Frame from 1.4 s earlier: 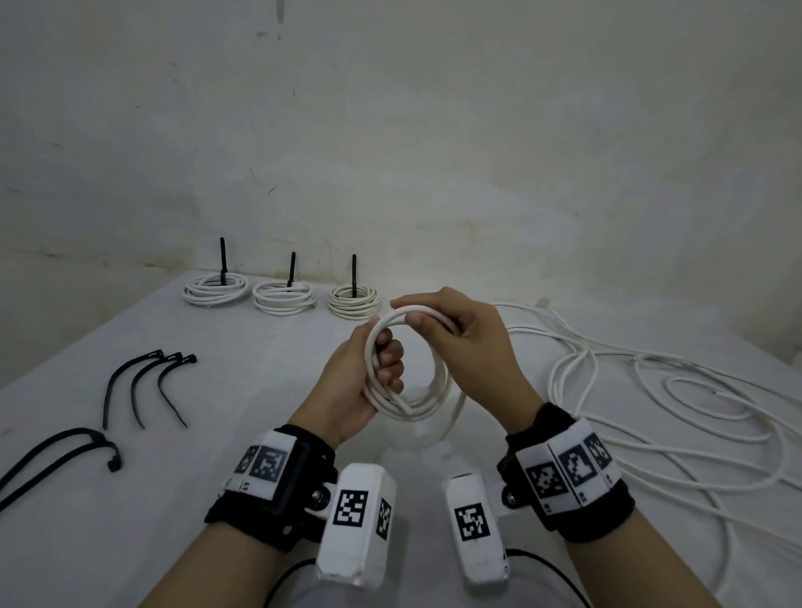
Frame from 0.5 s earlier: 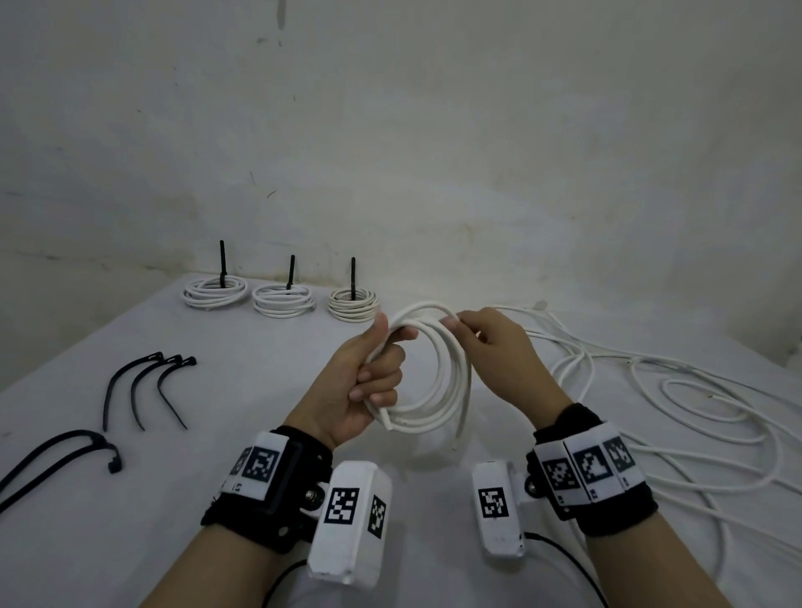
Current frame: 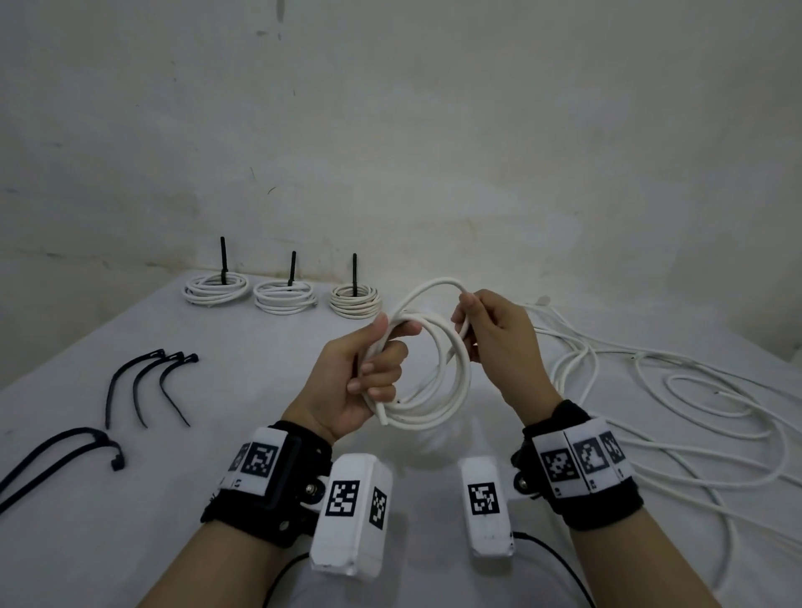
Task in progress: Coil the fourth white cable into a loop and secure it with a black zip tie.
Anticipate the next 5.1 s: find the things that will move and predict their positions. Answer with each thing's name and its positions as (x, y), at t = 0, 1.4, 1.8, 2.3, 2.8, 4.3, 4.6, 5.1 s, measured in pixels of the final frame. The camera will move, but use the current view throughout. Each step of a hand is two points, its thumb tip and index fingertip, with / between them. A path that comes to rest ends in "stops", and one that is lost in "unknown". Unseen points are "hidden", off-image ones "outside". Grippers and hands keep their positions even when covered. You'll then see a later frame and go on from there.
white cable, coiled: (420, 364) (420, 362) (423, 373) (434, 365) (429, 357) (417, 368) (439, 350) (418, 340)
left hand: (393, 317)/(423, 333) (397, 311)/(415, 329) (405, 342)/(413, 312) (403, 351)/(424, 295) (396, 331)/(409, 296) (403, 325)/(395, 299) (409, 322)/(427, 327) (377, 312)/(400, 319)
right hand: (466, 292)/(457, 327) (442, 342)/(430, 316) (444, 353)/(425, 322) (447, 331)/(437, 305) (475, 323)/(428, 327) (441, 330)/(425, 317) (468, 315)/(454, 303) (426, 364)/(435, 322)

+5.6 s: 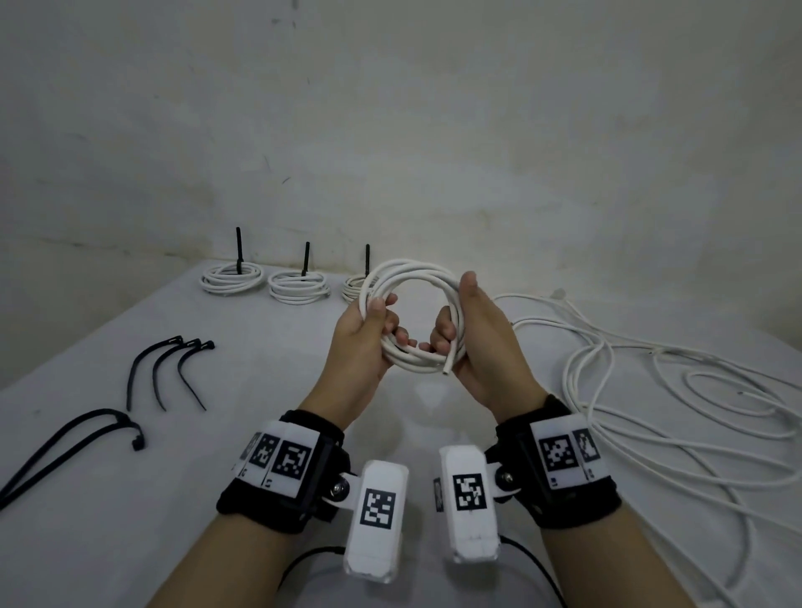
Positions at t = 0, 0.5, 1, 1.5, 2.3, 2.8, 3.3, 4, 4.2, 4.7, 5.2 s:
white cable, coiled: (412, 315) (420, 334) (431, 346) (413, 358) (420, 360) (432, 352) (423, 349) (412, 357) (417, 350) (427, 350) (416, 396)
black zip tie: (79, 445) (79, 445) (79, 445) (75, 448) (281, 387) (372, 353) (410, 361) (401, 312) (410, 308) (418, 289) (409, 326)
left hand: (379, 295)/(401, 298) (391, 306)/(408, 281) (397, 321)/(407, 294) (82, 411)/(85, 409) (269, 388)/(290, 400) (399, 372)/(392, 374) (413, 373)/(428, 372) (416, 324)/(423, 313) (428, 318)/(409, 260) (441, 307)/(417, 285) (433, 345)/(415, 343)
right hand: (466, 270)/(429, 280) (461, 295)/(432, 301) (473, 296)/(467, 336) (453, 305)/(447, 345) (464, 306)/(445, 347) (475, 303)/(453, 341) (462, 298)/(444, 331) (448, 304)/(436, 331) (459, 298)/(442, 325) (459, 302)/(439, 320) (434, 332)/(417, 330)

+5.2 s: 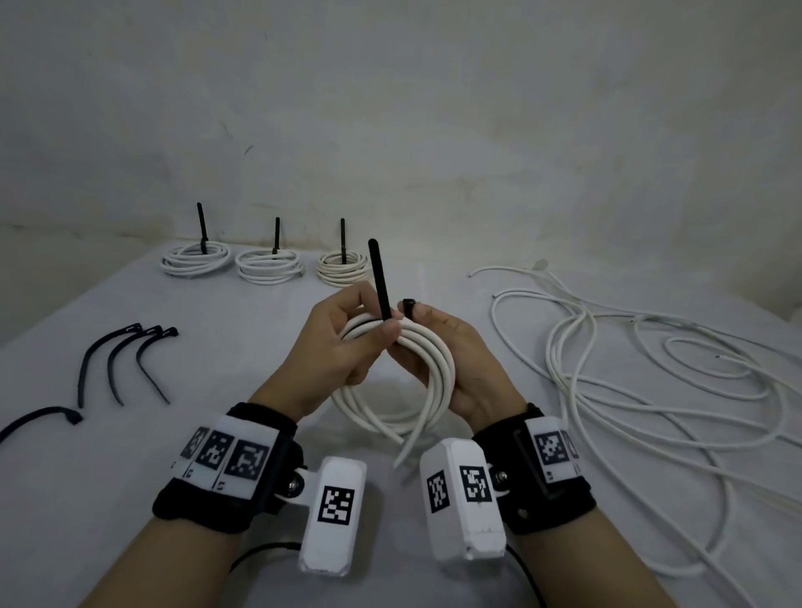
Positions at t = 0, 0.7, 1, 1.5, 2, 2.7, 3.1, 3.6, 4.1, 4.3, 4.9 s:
white cable, coiled: (393, 379) (400, 408) (390, 414) (380, 420) (384, 416) (390, 421) (390, 427) (386, 344) (385, 324) (376, 317) (369, 302)
black zip tie: (385, 303) (404, 329) (401, 330) (398, 339) (398, 348) (415, 337) (419, 334) (365, 277) (367, 258) (352, 254) (351, 234)
left hand: (409, 323)/(391, 322) (412, 337)/(383, 355) (399, 339)/(368, 354) (397, 350)/(366, 361) (407, 342)/(382, 353) (417, 343)/(398, 360) (414, 342)/(393, 356) (352, 279)/(367, 290) (323, 271)/(350, 316) (309, 268)/(341, 310) (340, 278)/(356, 268)
right hand: (412, 309)/(394, 307) (424, 299)/(405, 299) (419, 301)/(399, 299) (413, 314)/(403, 310) (409, 321)/(399, 328) (439, 283)/(440, 304) (422, 301)/(426, 324) (401, 316)/(392, 328) (415, 360)/(416, 276) (400, 388)/(395, 354) (380, 338)/(391, 326)

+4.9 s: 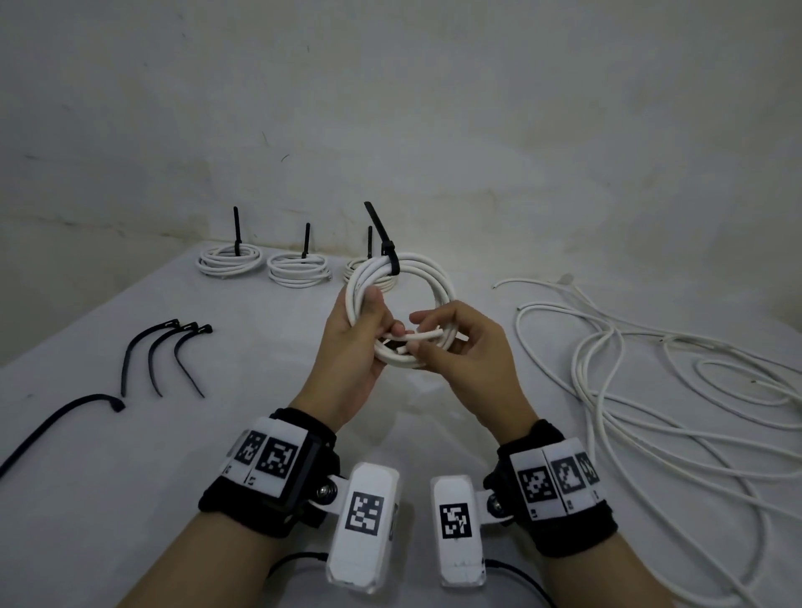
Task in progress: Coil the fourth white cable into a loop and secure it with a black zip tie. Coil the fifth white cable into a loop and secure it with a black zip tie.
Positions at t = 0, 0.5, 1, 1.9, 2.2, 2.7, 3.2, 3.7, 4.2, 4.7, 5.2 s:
white cable, coiled: (401, 310) (406, 312) (426, 339) (419, 321) (418, 322) (433, 307) (430, 286) (425, 283) (430, 283) (438, 282) (438, 282)
black zip tie: (386, 243) (392, 244) (432, 266) (423, 242) (421, 246) (422, 251) (427, 257) (422, 259) (429, 258) stops
long white cable: (649, 396) (649, 396) (649, 396) (649, 396) (649, 396) (649, 396) (649, 396) (649, 396) (649, 396) (595, 375) (534, 400)
left hand: (374, 285)/(389, 276) (360, 274)/(386, 303) (379, 282)/(391, 329) (369, 284)/(383, 282) (379, 302)/(403, 299) (385, 317)/(393, 309) (376, 356)/(382, 327) (377, 356)/(385, 325) (378, 358)/(384, 327) (394, 357)/(395, 334) (487, 325)/(479, 321)
right hand: (409, 346)/(421, 333) (427, 333)/(459, 277) (466, 290)/(451, 314) (448, 307)/(431, 290) (445, 311)/(439, 295) (461, 293)/(465, 284) (448, 283)/(446, 281) (447, 273)/(459, 273) (454, 274)/(465, 274) (525, 373)/(539, 362) (542, 394)/(525, 379)

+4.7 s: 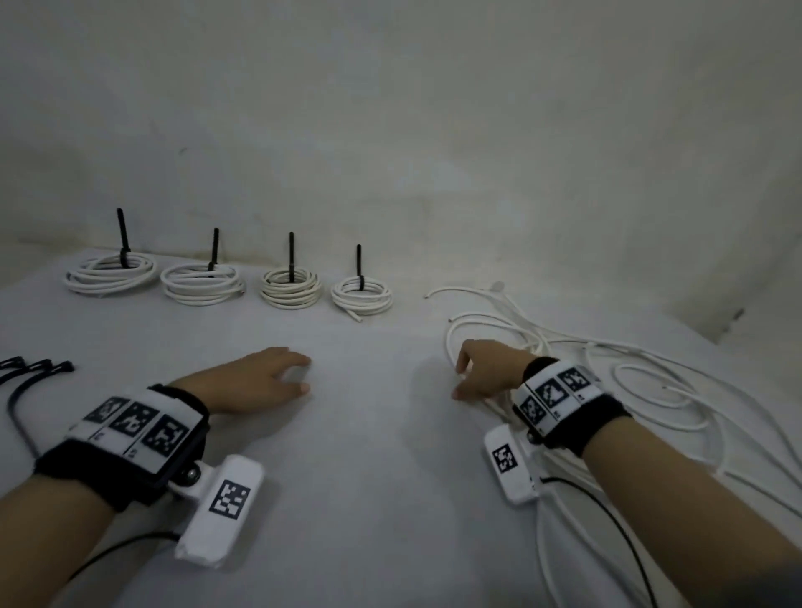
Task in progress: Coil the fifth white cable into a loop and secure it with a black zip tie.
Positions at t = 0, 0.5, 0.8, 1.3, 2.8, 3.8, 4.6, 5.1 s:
long white cable: (526, 376) (471, 406) (458, 383) (433, 400) (496, 387) (495, 361) (478, 361) (485, 350)
left hand: (311, 387)/(314, 358) (413, 347)/(406, 341) (411, 338)/(416, 319) (345, 380)/(348, 352) (528, 334)/(534, 333) (471, 315)/(472, 275) (498, 283)/(499, 263) (484, 264)/(482, 268)
right hand: (456, 393)/(469, 380) (470, 421)/(452, 407) (494, 390)/(506, 350) (505, 362)/(509, 358) (537, 334)/(527, 306) (557, 266)/(539, 244) (514, 296)/(496, 289) (519, 293)/(512, 290)

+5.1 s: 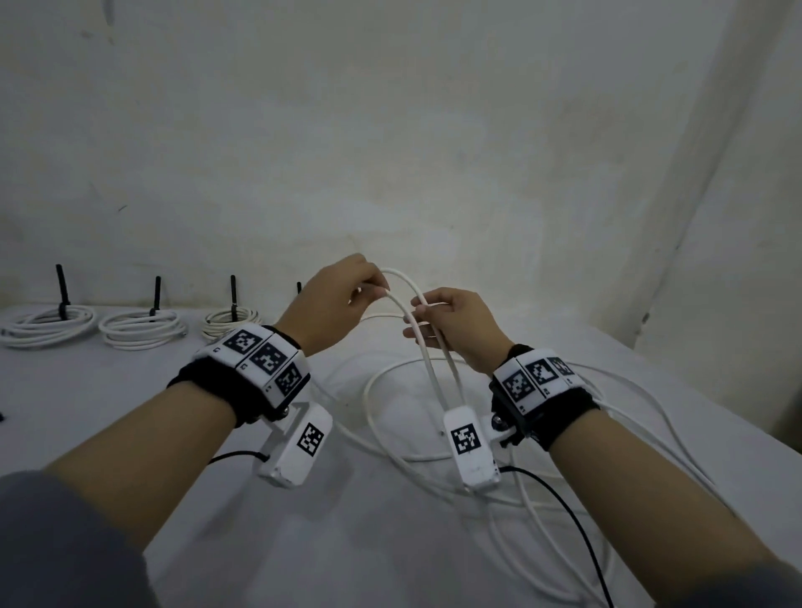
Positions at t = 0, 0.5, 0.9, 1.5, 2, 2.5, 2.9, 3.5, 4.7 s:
long white cable: (432, 370) (431, 354) (441, 360) (353, 413) (341, 405) (328, 395) (330, 372) (307, 423) (345, 377)
left hand: (383, 288)/(383, 292) (340, 249)/(338, 259) (255, 251)/(262, 284) (243, 238)/(283, 273) (262, 274)/(291, 315) (258, 324)/(277, 371) (170, 318)/(171, 358) (141, 320)/(142, 351) (217, 330)/(214, 373)
right hand: (419, 311)/(413, 308) (388, 276)/(373, 297) (412, 268)/(393, 274) (329, 394)/(288, 385) (316, 358)/(297, 365) (293, 319)/(298, 326) (359, 354)/(359, 364) (354, 420)/(332, 422) (396, 329)/(400, 337)

